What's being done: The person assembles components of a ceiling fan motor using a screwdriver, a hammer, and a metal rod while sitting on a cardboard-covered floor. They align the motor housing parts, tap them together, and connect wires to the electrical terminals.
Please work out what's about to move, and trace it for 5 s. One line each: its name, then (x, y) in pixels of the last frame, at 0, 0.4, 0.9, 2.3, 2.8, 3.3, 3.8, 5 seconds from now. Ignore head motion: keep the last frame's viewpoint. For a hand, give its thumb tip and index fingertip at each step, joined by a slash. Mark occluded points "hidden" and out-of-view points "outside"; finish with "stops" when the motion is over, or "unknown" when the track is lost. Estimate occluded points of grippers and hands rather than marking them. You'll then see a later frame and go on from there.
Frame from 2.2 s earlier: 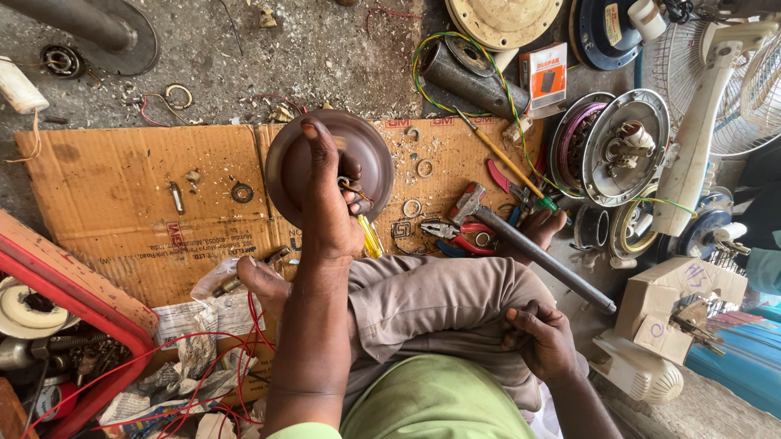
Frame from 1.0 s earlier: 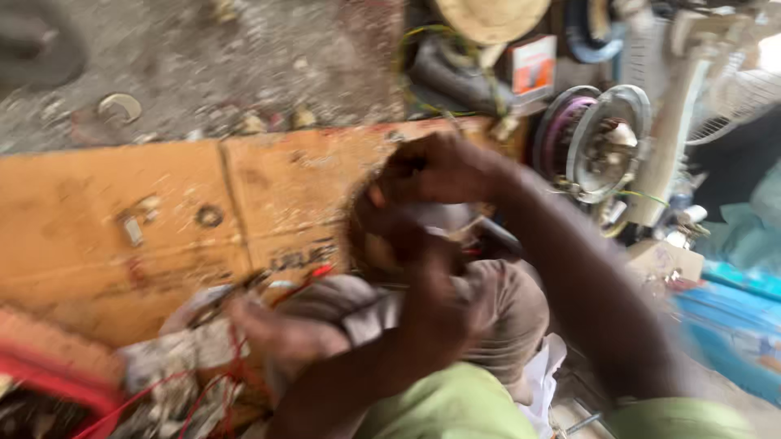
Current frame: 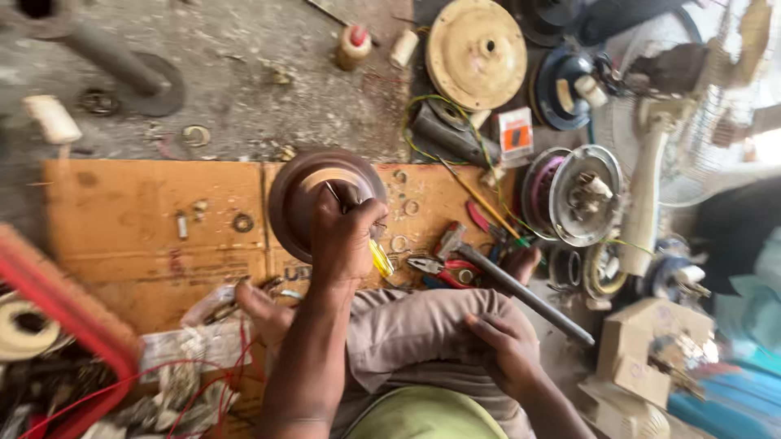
brown ceiling fan motor: (326, 205) (326, 205) (323, 205) (292, 268) (317, 249) (317, 247) (316, 256) (321, 252)
small yellow tester screwdriver: (378, 256) (359, 257) (349, 270) (310, 233) (395, 255) (426, 262) (440, 269) (449, 260)
left hand: (383, 204)/(363, 201) (357, 209)/(329, 210) (339, 226)/(322, 216) (290, 195)/(303, 205) (317, 193)/(313, 178) (318, 195)/(311, 195) (304, 210)/(297, 202) (302, 209)/(297, 199)
right hand: (478, 317)/(468, 318) (471, 327)/(459, 323) (408, 247)/(385, 236) (299, 257)/(307, 219) (393, 268)/(386, 236) (432, 270)/(421, 247) (457, 275)/(442, 261) (459, 266)/(447, 248)

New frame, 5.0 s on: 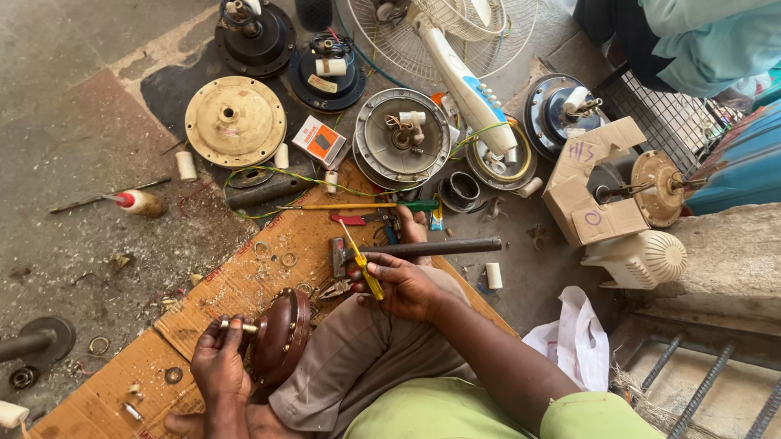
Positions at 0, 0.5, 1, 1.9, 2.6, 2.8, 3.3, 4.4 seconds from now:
brown ceiling fan motor: (279, 337) (279, 339) (276, 338) (278, 339) (300, 324) stops
small yellow tester screwdriver: (364, 266) (363, 265) (362, 268) (361, 266) (390, 251) (391, 250) (390, 246) (294, 312)
left hand: (235, 321)/(228, 316) (235, 324)/(229, 310) (236, 307)/(230, 317) (233, 307)/(223, 319) (255, 309)/(254, 301) (256, 303)/(257, 297) (259, 303)/(255, 299) (255, 304)/(250, 299)
right hand: (372, 265)/(357, 258) (370, 265)/(355, 257) (368, 267)/(355, 260) (369, 267)/(356, 260) (398, 250)/(383, 242) (401, 249)/(384, 240) (401, 249)/(386, 241) (301, 312)/(299, 302)

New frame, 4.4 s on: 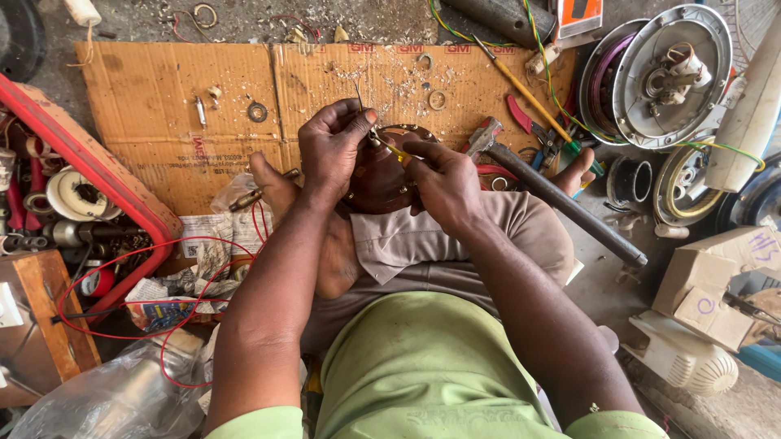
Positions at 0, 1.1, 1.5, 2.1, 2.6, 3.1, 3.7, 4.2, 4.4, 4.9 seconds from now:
small yellow tester screwdriver: (398, 154) (397, 140) (405, 146) (405, 140) (402, 137) (408, 157) (407, 159) (411, 148) (406, 161) (415, 145)
left hand: (370, 113)/(363, 103) (373, 119)/(365, 124) (376, 121)/(364, 125) (379, 122)/(373, 122) (375, 127)/(368, 129) (380, 130)/(374, 127) (378, 124)/(366, 123) (375, 128)/(371, 121) stops
right hand: (408, 160)/(405, 147) (409, 150)/(401, 136) (405, 154)/(404, 142) (403, 146)/(396, 131) (414, 141)/(404, 128) (421, 160)/(414, 150) (418, 164)/(414, 156) (422, 157)/(418, 146) (420, 166)/(413, 161) (417, 155)/(412, 141)

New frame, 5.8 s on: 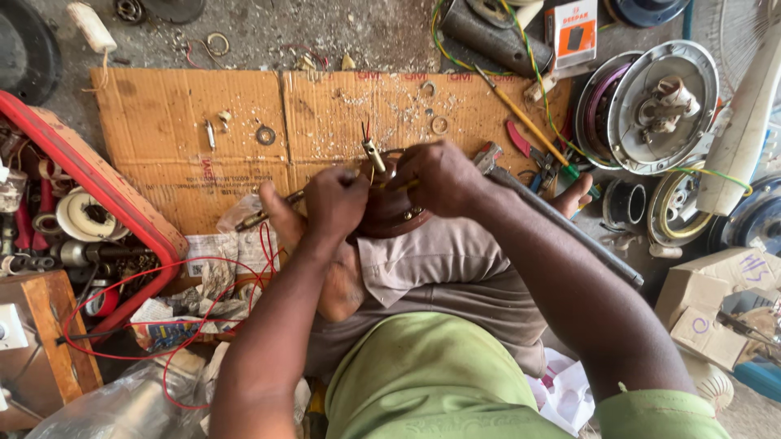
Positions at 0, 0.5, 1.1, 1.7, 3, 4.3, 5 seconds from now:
brown ceiling fan motor: (390, 195) (394, 190) (388, 192) (385, 193) (389, 200) (378, 203) (357, 203)
small yellow tester screwdriver: (397, 185) (441, 191) (401, 174) (402, 161) hidden hidden hidden
left hand: (361, 177)/(359, 175) (382, 140)/(383, 128) (377, 140)/(370, 136) (376, 142)/(365, 135) (375, 150)/(370, 147) (360, 153)/(353, 151) (337, 155)/(337, 146)
right hand: (413, 188)/(389, 184) (438, 204)/(429, 184) (411, 181)/(410, 166) (405, 170)/(403, 171) (412, 163)/(386, 162) (396, 186)/(379, 169) (365, 181)/(361, 174)

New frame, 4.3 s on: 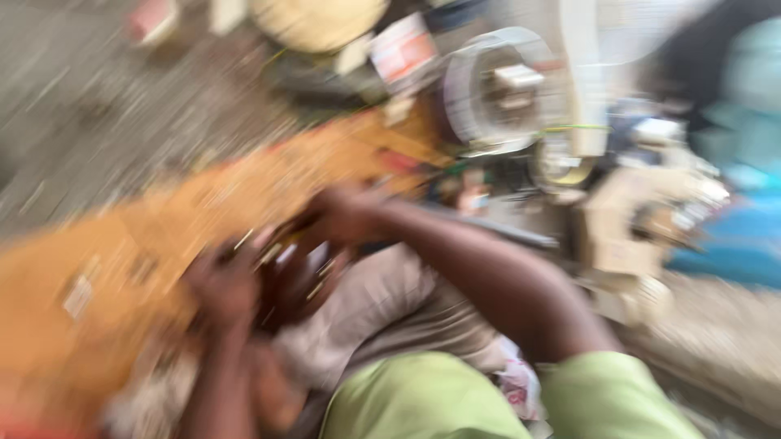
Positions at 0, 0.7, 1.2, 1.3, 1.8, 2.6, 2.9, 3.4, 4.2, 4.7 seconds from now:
brown ceiling fan motor: (297, 274) (281, 278) (274, 265) (269, 268) (270, 259) (300, 259) (288, 265) (273, 269) (260, 280) (267, 277)
small yellow tester screwdriver: hidden hidden hidden hidden hidden (308, 241) (290, 251) hidden hidden hidden
left hand: (257, 237)/(250, 236) (239, 243)/(236, 232) (236, 237)/(232, 228) (234, 238)/(230, 229) (216, 232)/(212, 219) (259, 223)/(251, 218) (254, 224)/(238, 216) (225, 233)/(217, 223) (220, 229)/(224, 227) (223, 232)/(228, 238)
right hand: (304, 255)/(281, 245) (274, 260)/(269, 252) (259, 269)/(244, 265) (259, 277)/(247, 268) (267, 323)/(246, 316) (321, 253)/(309, 235) (292, 259)/(283, 236) (260, 260)/(253, 249) (256, 266)/(246, 252) (237, 251)/(238, 251)

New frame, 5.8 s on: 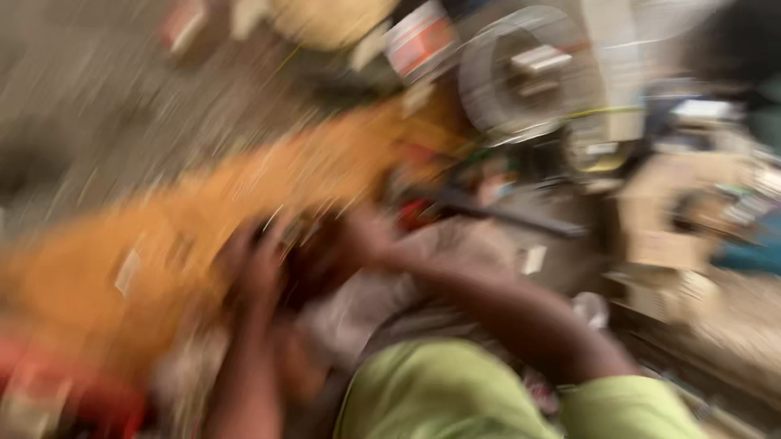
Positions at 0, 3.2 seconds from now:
brown ceiling fan motor: (315, 256) (306, 232)
left hand: (282, 225)/(286, 220) (257, 234)/(259, 236)
right hand: (314, 266)/(305, 256) (220, 235)/(213, 217)

